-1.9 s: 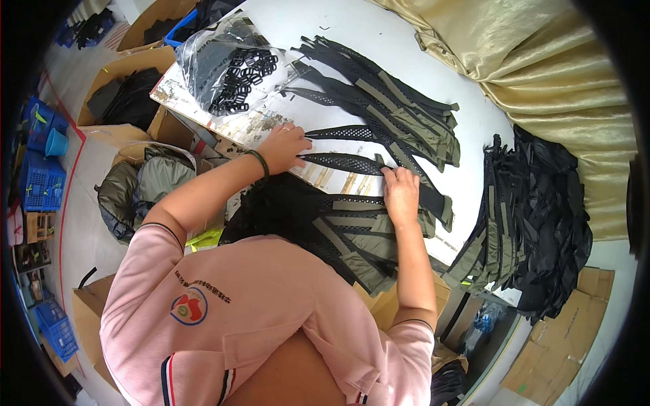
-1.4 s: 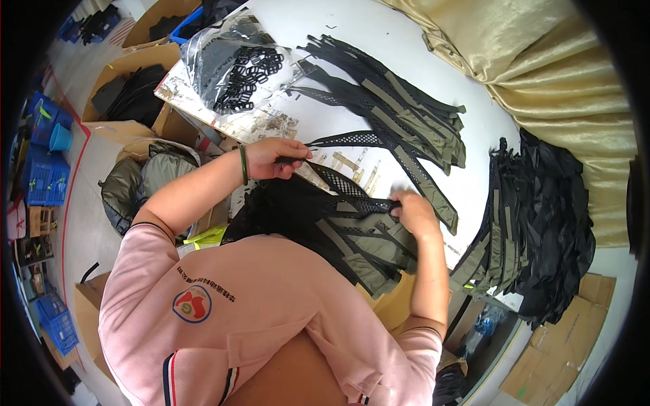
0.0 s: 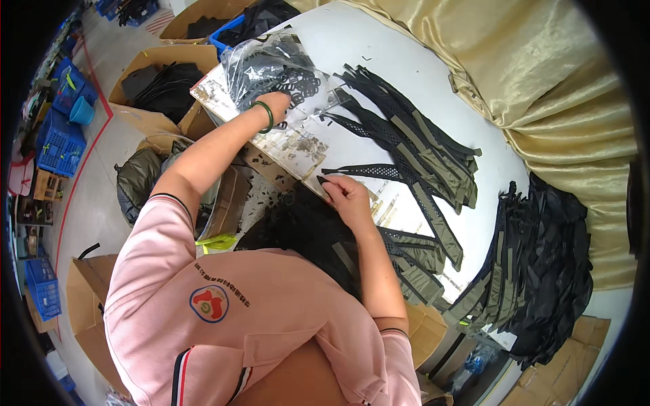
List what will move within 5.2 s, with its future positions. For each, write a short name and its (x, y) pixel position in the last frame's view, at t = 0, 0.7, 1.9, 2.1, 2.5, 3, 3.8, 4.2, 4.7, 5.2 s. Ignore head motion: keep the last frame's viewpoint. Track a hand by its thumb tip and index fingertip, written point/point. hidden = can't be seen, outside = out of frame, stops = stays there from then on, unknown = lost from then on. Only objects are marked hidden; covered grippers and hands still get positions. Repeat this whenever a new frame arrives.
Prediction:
olive and black mesh shoulder strap: (384, 235) (393, 235) (391, 234) (395, 234) (398, 234) (393, 236) (391, 234) (397, 235) (374, 234) (374, 234)
olive and black mesh shoulder strap: (412, 182) (412, 182) (412, 182) (412, 182) (412, 182) (412, 182) (412, 182) (412, 182) (410, 191) (379, 223)
black plastic buckle: hidden (343, 176) (353, 174) (350, 176) (348, 178) (348, 183) (351, 193) (342, 202) hidden hidden
left hand: (283, 117)/(282, 110) (336, 177)/(344, 166) (342, 182)/(345, 170) (339, 181)/(343, 168) (342, 176)/(347, 164) (347, 178)/(343, 180) (345, 204)/(346, 195) (330, 225)/(336, 213) (344, 194)/(346, 196) (341, 163)/(341, 163)
right hand: (327, 185)/(326, 182) (349, 184)/(344, 184) (354, 179)/(351, 177) (353, 183)/(349, 180) (353, 188)/(353, 181) (350, 199)/(354, 194) (352, 196)/(358, 192) (351, 193)/(346, 192) (420, 207)/(419, 197) (399, 246)/(395, 235)

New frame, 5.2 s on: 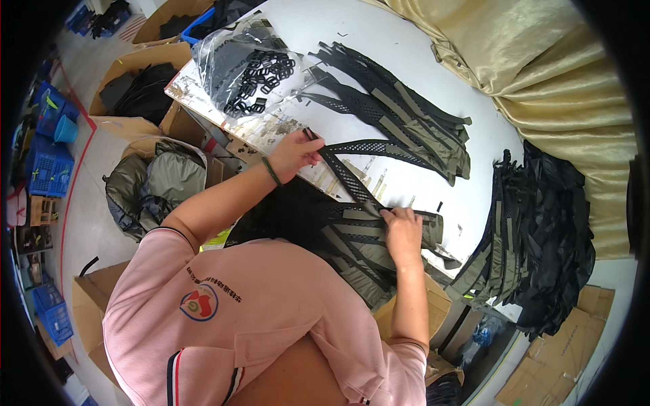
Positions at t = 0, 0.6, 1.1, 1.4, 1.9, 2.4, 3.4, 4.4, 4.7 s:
olive and black mesh shoulder strap: (367, 201) (369, 211) (380, 214) (380, 214) (384, 214) (381, 215) (376, 213) (385, 198) (385, 197)
black plastic buckle: hidden (265, 90) (296, 115) (316, 146) (319, 156) (324, 161) (328, 161) (336, 167) (342, 170)
left hand: (322, 142)/(322, 142) (268, 94)/(256, 92) (299, 123)/(300, 118) (317, 152)/(319, 148) (316, 159)/(321, 152) (313, 168)/(320, 158) (315, 168)/(320, 161) (328, 164)/(323, 164) (330, 179)/(331, 171)
right hand: (392, 222)/(387, 211) (315, 162)/(314, 154) (317, 157)/(313, 156) (319, 167)/(313, 164) (324, 170)/(317, 171) (331, 167)/(326, 168) (331, 167)/(328, 167) (333, 180)/(344, 172) (335, 180)/(349, 173)

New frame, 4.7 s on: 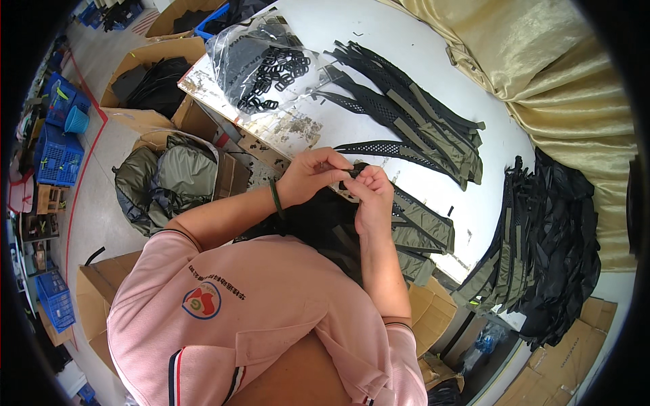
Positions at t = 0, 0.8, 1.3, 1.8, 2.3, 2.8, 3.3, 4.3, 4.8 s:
olive and black mesh shoulder strap: (397, 200) (369, 209) (378, 210) (378, 210) hidden hidden hidden hidden hidden
olive and black mesh shoulder strap: (407, 152) (407, 152) (401, 159) (424, 157) (382, 191) (378, 201) (388, 206) (400, 213) (397, 213)
black plastic buckle: hidden hidden hidden hidden hidden hidden (296, 106) (323, 155) (323, 155)
left hand: (343, 179)/(345, 171) (311, 214)/(316, 198) (327, 160)/(335, 143) (333, 145)/(334, 145) (300, 135)/(303, 131) (272, 102)/(273, 93) (292, 112)/(296, 108) (325, 157)/(332, 147) (330, 165)/(341, 156)
right hand: (348, 181)/(362, 174) (367, 169)/(367, 168) (404, 171)/(403, 161) (444, 171)/(439, 156) (345, 180)/(353, 159) (318, 149)/(314, 143) (326, 148)/(325, 146) (342, 151)/(338, 149) (337, 154)/(331, 150)

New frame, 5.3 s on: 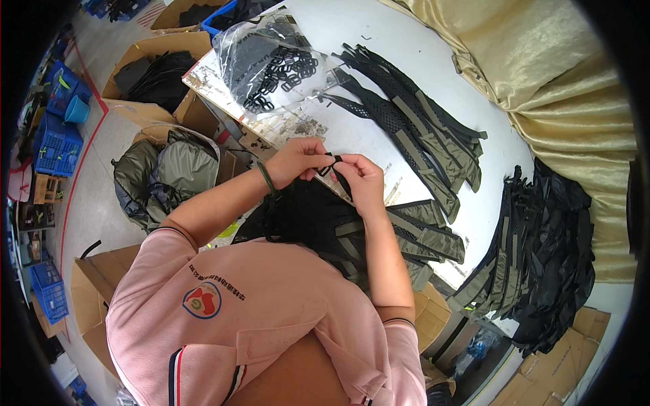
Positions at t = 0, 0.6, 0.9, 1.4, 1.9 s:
black plastic buckle: (326, 166) (333, 166) (336, 168) stops
left hand: (331, 160)/(322, 164) (327, 158)/(336, 151) (333, 160)/(344, 156) (335, 164)/(346, 159) (338, 165)/(346, 161)
right hand: (339, 165)/(336, 161) (343, 171)/(339, 171) (342, 176)/(338, 176) (344, 176)/(344, 175) (341, 179)/(339, 178)

